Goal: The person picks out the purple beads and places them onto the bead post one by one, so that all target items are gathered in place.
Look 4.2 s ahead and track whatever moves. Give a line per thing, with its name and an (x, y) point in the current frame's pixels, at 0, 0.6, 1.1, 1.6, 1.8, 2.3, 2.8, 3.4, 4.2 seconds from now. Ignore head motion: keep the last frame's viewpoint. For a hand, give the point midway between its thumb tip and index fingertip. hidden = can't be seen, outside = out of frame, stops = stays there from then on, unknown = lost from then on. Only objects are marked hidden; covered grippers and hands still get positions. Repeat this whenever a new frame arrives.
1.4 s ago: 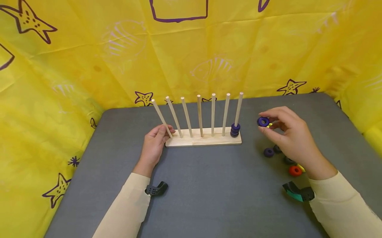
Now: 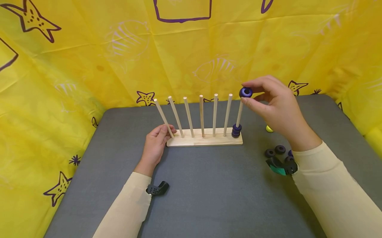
purple bead: (246, 93) (243, 91) (244, 95) (237, 124) stops
right hand: (242, 93) (239, 92) (240, 94) (241, 94) (242, 93) (253, 95) (272, 101) (290, 113) (287, 130)

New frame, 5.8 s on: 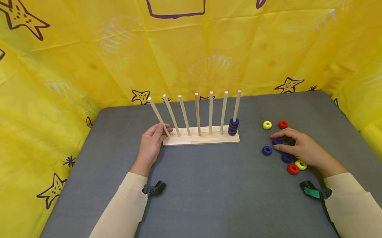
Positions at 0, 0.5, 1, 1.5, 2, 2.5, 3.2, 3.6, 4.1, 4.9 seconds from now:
purple bead: (278, 141) (277, 141) (278, 137) (282, 130) (284, 125) (277, 121) (260, 103) (250, 95) (240, 92) (240, 92)
right hand: (272, 142) (273, 142) (274, 138) (277, 131) (280, 127) (274, 124) (257, 106) (246, 97) (237, 92) (236, 91)

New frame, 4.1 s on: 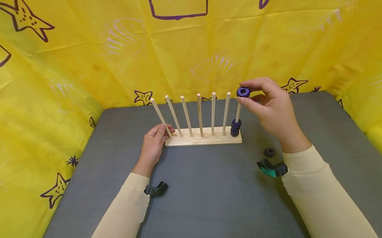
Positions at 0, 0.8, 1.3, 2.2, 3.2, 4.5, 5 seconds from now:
purple bead: (243, 93) (242, 93) (237, 119) stops
right hand: (240, 93) (238, 91) (240, 90) (267, 88) (295, 112) (290, 144) (290, 143)

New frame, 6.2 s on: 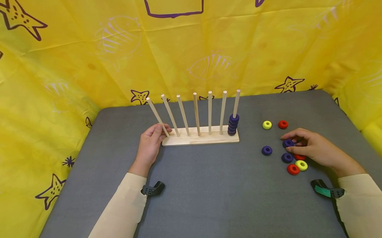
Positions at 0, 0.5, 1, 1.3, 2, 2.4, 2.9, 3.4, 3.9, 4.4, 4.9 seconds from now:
purple bead: (288, 143) (288, 140) (289, 133) (288, 130) (282, 128) (279, 124) (267, 112) (255, 100) (246, 91) (241, 92) (239, 90)
right hand: (285, 144) (286, 140) (286, 135) (285, 133) (279, 131) (277, 128) (265, 117) (252, 103) (243, 93) (238, 93) (236, 90)

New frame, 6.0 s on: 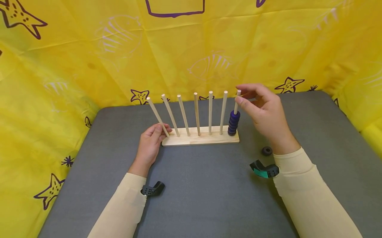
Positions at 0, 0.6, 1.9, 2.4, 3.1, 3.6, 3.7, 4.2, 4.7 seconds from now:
right hand: (236, 93) (248, 87) (288, 103) (285, 122) (275, 137) (266, 150) (266, 151) (266, 150) (267, 147)

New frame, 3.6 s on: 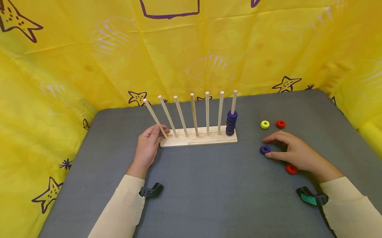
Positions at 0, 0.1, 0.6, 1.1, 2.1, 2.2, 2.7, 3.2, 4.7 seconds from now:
purple bead: (265, 150) (265, 149) (265, 148) (267, 145) (271, 138) (270, 137) (270, 134) (273, 132) (256, 97)
right hand: (264, 150) (264, 151) (264, 150) (265, 147) (267, 140) (267, 140) (268, 138) (271, 135) (252, 100)

